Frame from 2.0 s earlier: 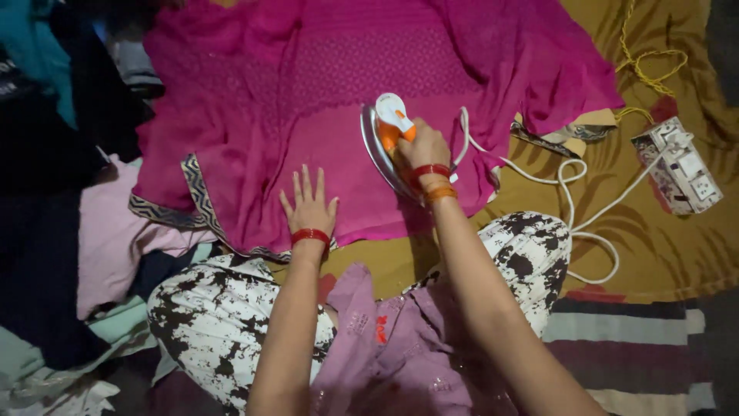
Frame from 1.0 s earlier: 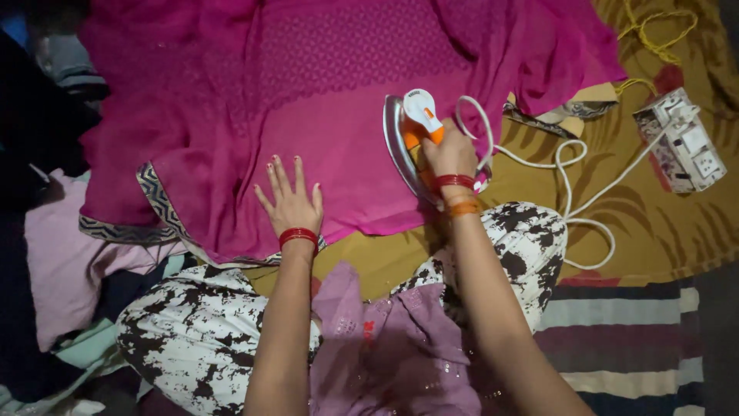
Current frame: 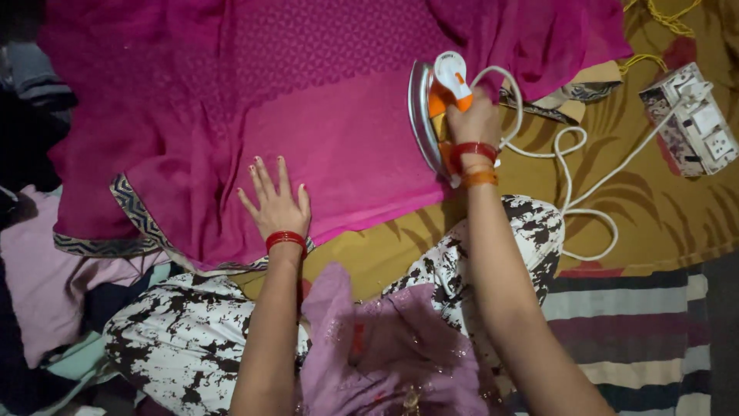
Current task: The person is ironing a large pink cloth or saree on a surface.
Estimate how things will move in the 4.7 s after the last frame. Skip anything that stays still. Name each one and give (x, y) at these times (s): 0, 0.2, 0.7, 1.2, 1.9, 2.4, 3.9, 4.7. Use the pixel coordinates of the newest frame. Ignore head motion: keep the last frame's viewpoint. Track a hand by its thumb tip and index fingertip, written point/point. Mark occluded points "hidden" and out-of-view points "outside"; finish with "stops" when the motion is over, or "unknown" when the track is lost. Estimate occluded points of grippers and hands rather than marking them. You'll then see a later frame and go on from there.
orange and white electric iron: (445, 119) (448, 104) (453, 127) (447, 130) (440, 146) (408, 163) (358, 151) (362, 171)
left hand: (302, 186)/(278, 156) (302, 187)/(279, 157) (357, 191)/(351, 164) (397, 214)/(393, 202) (330, 222)/(303, 190) (307, 235)/(262, 192) (307, 213)/(307, 205) (297, 217)/(257, 170)
right hand: (454, 105)/(465, 98) (457, 91)/(468, 83) (457, 117)/(470, 103) (445, 117)/(463, 104) (440, 146)/(433, 127) (413, 161)/(401, 152) (373, 140)/(363, 132) (363, 178)/(360, 153)

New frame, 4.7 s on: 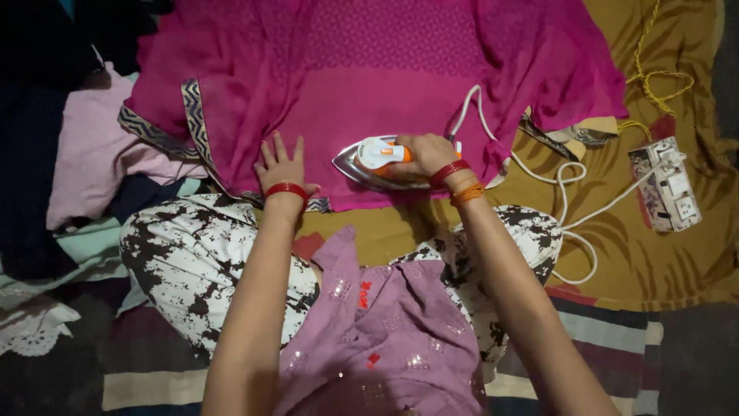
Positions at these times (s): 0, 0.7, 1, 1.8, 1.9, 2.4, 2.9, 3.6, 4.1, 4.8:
orange and white electric iron: (396, 162) (385, 151) (381, 148) (368, 129) (367, 127) (370, 112) (375, 112) (386, 91) (403, 125) (413, 101)
left hand: (319, 190)/(298, 135) (320, 192)/(301, 136) (321, 192)/(300, 136) (323, 130)/(314, 99) stops
right hand: (396, 167)/(399, 146) (372, 151)/(385, 131) (366, 149)/(380, 127) (356, 121)/(383, 116) (358, 113)/(385, 112) (362, 97)/(382, 90) (368, 98)/(389, 90) (375, 75)/(402, 77) (393, 109)/(420, 114) (405, 79)/(427, 84)

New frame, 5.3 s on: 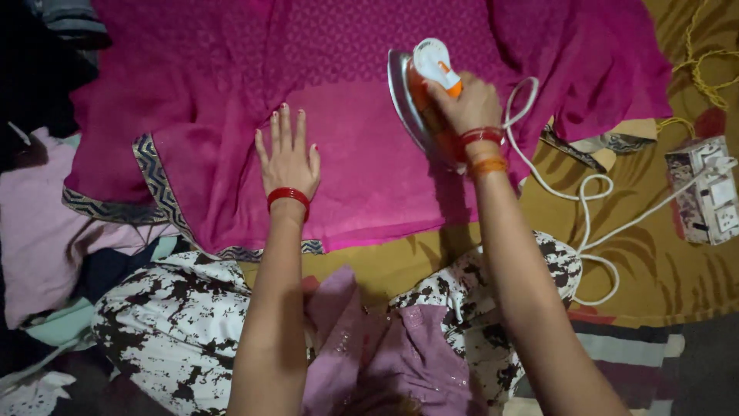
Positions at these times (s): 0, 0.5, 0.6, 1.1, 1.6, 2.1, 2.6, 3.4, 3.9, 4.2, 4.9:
orange and white electric iron: (435, 104) (451, 121) (458, 139) (470, 100) (467, 113) (435, 125) (407, 114) (372, 83) (354, 139) (339, 86) (339, 141)
left hand: (314, 147)/(299, 109) (312, 149)/(298, 111) (315, 148)/(301, 111) (365, 146)/(351, 107) (374, 154)/(364, 117) (363, 161)/(354, 123) (355, 162)/(344, 124) (315, 154)/(303, 116) (304, 151)/(286, 114) (303, 149)/(285, 112) (294, 147)/(278, 110)
right hand: (427, 85)/(456, 88) (444, 100)/(467, 102) (452, 121)/(476, 122) (465, 76)/(494, 85) (466, 90)/(486, 98) (425, 108)/(448, 109) (390, 96)/(415, 97) (356, 63)/(386, 66) (332, 124)/(363, 122) (320, 69)/(353, 66) (322, 130)/(354, 127)

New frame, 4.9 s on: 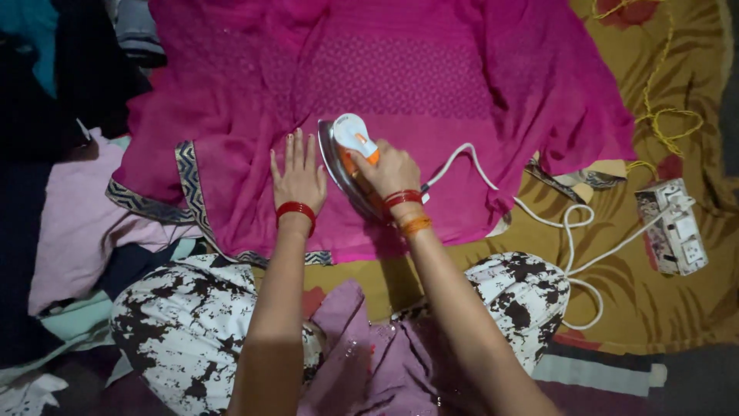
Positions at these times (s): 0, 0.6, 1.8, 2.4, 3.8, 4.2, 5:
orange and white electric iron: (364, 166) (385, 148) (446, 158) (479, 133) (440, 139) (444, 81) (404, 79)
left hand: (320, 170)/(309, 137) (326, 170)/(315, 136) (349, 152)/(334, 119) (351, 156)/(337, 122) (352, 124)/(341, 90) (357, 122)/(344, 88) (351, 113)/(341, 79)
right hand: (350, 156)/(377, 155) (373, 134)/(400, 137) (440, 138)/(464, 147) (477, 107)/(493, 118) (432, 124)/(452, 127) (436, 52)/(455, 56) (392, 56)/(419, 57)

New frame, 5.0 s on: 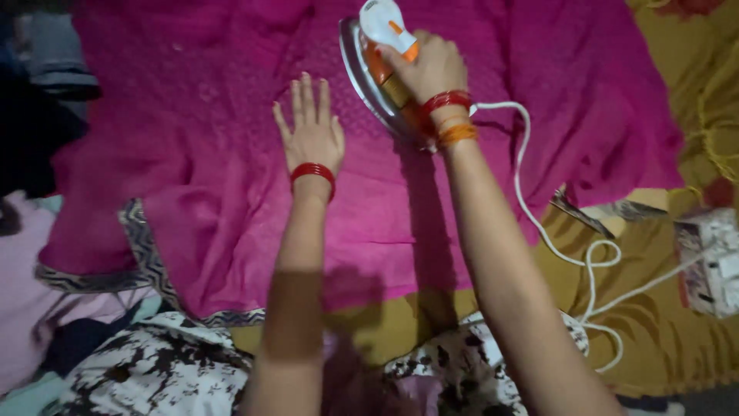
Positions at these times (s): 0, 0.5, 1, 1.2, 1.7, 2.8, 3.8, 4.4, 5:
orange and white electric iron: (395, 76) (384, 89) (400, 36) (418, 45) (457, 52) (487, 104) (469, 205) (437, 237) (403, 262)
left hand: (336, 120)/(320, 80) (332, 111)/(316, 70) (333, 112)/(318, 72) (332, 112)/(317, 71) (327, 106)/(311, 64) (343, 119)/(320, 78) (405, 307)/(407, 294) (328, 305)/(296, 240) (290, 277)/(265, 233)
right hand: (378, 49)/(412, 48) (367, 65)/(402, 63) outside outside/(438, 9) (455, 3)/(481, 16) (484, 70)/(505, 79) (463, 193)/(491, 183) (433, 234)/(440, 212) (400, 263)/(404, 247)

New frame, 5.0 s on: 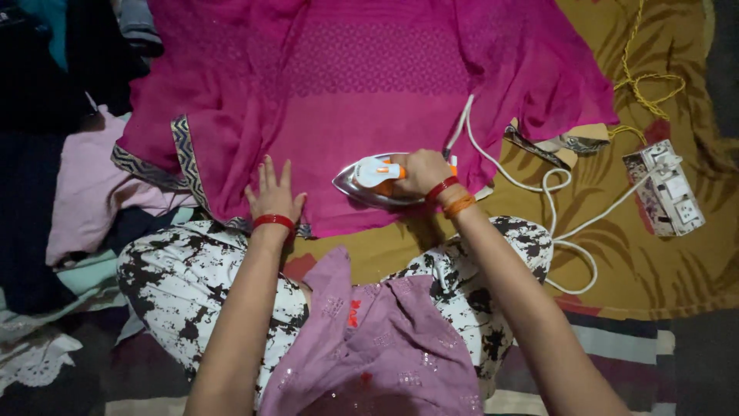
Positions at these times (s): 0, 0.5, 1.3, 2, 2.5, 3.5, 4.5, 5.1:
orange and white electric iron: (396, 178) (374, 170) (351, 164) (383, 146) (400, 130) (448, 112) (548, 163) (630, 216)
left hand: (305, 197)/(285, 158) (299, 204)/(285, 155) (304, 183)/(293, 149) (318, 186)/(312, 153) (357, 173)/(346, 142) (359, 171)/(350, 139) (358, 176)/(341, 141) (361, 177)/(343, 143)
right hand: (393, 177)/(397, 167) (376, 165)/(374, 150) (355, 159)/(362, 147) (376, 132)/(398, 132) (397, 118)/(420, 123) (454, 105)/(470, 94) (548, 169)/(563, 168) (620, 229)/(628, 237)

